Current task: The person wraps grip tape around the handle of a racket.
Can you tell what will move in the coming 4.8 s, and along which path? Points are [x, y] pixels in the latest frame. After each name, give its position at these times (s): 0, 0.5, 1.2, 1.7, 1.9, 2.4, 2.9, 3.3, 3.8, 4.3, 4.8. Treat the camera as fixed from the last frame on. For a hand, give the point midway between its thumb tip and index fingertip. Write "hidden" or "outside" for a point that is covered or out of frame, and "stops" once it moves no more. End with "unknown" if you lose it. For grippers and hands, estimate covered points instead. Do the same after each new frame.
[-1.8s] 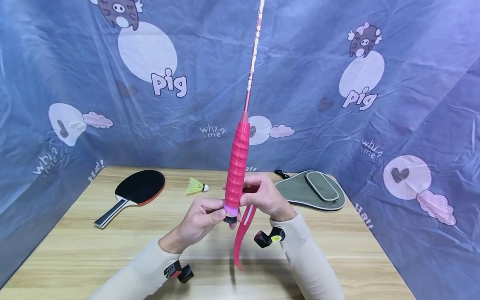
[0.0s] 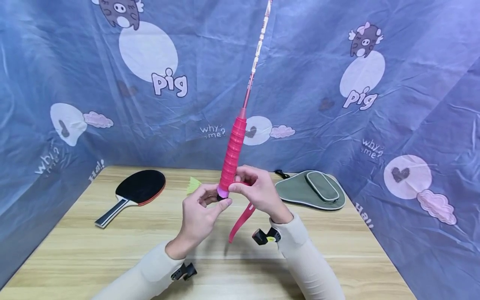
pink badminton racket: [245, 102] [253, 105] [242, 100] [255, 101] [249, 102] [251, 101] [251, 102] [243, 100] [250, 100] [251, 101] [273, 101]
pink grip tape: [232, 180] [236, 183] [237, 182] [241, 183] [241, 184] [238, 178] [234, 180] [234, 180] [236, 182] [239, 183] [243, 179]
left hand: [231, 196] [235, 197] [237, 200] [241, 203] [241, 205] [235, 192] [237, 197] [236, 198] [237, 200] [240, 202] [239, 195]
right hand: [232, 183] [235, 189] [235, 190] [240, 195] [240, 197] [239, 189] [236, 192] [234, 192] [237, 194] [240, 196] [242, 192]

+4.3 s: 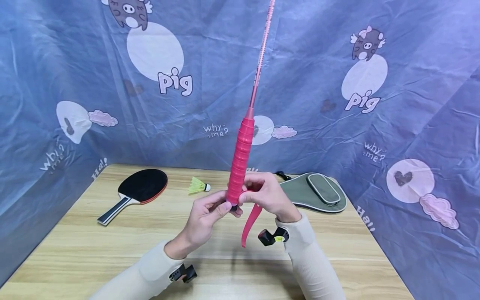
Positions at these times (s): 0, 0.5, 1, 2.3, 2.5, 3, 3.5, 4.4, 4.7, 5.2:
pink badminton racket: [252, 103] [274, 103] [264, 102] [237, 101] [231, 100] [238, 98] [221, 98] [223, 107] [224, 107] [206, 107]
pink grip tape: [239, 184] [243, 180] [240, 178] [238, 181] [236, 180] [236, 179] [231, 175] [225, 183] stops
left hand: [240, 202] [239, 196] [236, 196] [238, 200] [236, 198] [236, 196] [230, 191] stops
right hand: [240, 197] [242, 193] [243, 192] [241, 195] [240, 194] [241, 192] [236, 188] [228, 202] [231, 203] [232, 201]

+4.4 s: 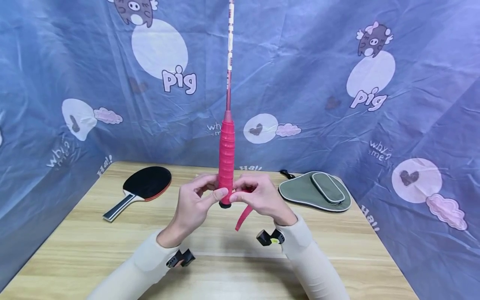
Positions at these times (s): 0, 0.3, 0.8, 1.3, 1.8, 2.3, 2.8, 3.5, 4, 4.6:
pink badminton racket: [228, 104] [229, 104] [212, 104] [179, 107] [200, 102] [216, 100] [207, 96] [220, 98] [229, 100] [230, 100]
pink grip tape: [229, 179] [229, 179] [229, 179] [218, 173] [221, 175] [224, 175] [222, 169] [222, 169] [226, 170] [228, 169]
left hand: [230, 186] [230, 188] [231, 187] [228, 178] [225, 177] [225, 175] [225, 169] stops

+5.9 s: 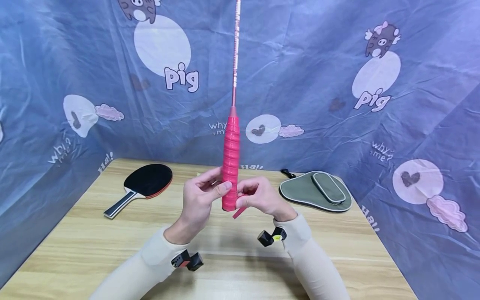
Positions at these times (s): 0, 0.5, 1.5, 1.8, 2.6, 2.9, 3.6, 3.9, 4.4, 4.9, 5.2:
pink badminton racket: [233, 102] [217, 102] [217, 102] [214, 101] [198, 103] [204, 99] [214, 99] [220, 100] [225, 103] [223, 99] [228, 99]
pink grip tape: [231, 167] [229, 167] [229, 167] [227, 166] [219, 164] [220, 160] [219, 160] [222, 161] [226, 162] [223, 157] [225, 158]
left hand: [233, 177] [236, 179] [235, 178] [232, 173] [230, 172] [229, 168] [229, 171] [227, 169] [233, 172] [232, 171] [229, 169]
right hand: [236, 203] [244, 203] [243, 204] [240, 200] [237, 195] [232, 191] [227, 195] [230, 196] [230, 198] [226, 192] [229, 192]

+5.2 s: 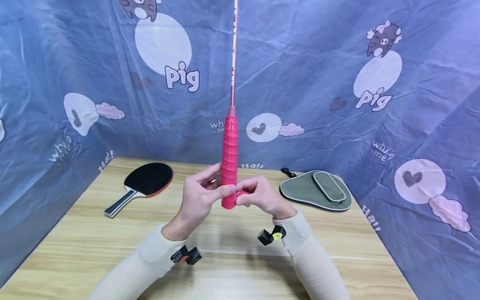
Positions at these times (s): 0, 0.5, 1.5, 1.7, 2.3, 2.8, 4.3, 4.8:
pink badminton racket: [233, 102] [224, 100] [216, 101] [218, 99] [215, 99] [217, 101] [224, 99] [211, 101]

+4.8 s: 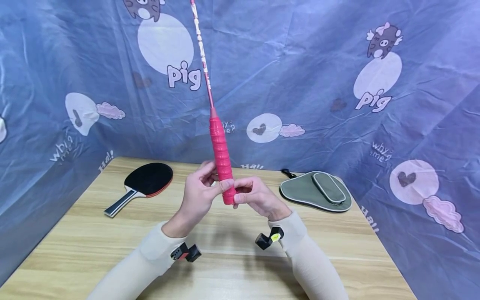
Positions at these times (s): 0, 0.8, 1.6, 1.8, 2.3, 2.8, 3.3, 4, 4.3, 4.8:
pink badminton racket: [211, 103] [218, 101] [227, 104] [227, 105] [225, 110] [246, 113] [275, 106] [275, 166] [273, 176] [260, 203]
pink grip tape: [223, 162] [225, 161] [233, 167] [230, 167] [219, 170] [218, 186] [206, 185] [182, 200] [180, 205] [175, 213]
left hand: [235, 174] [232, 172] [240, 178] [238, 178] [227, 170] [228, 185] [209, 195] [175, 204] [173, 209] [166, 215]
right hand: [233, 196] [235, 197] [238, 205] [232, 205] [215, 207] [210, 220] [296, 155] [420, 138] [403, 158] [373, 203]

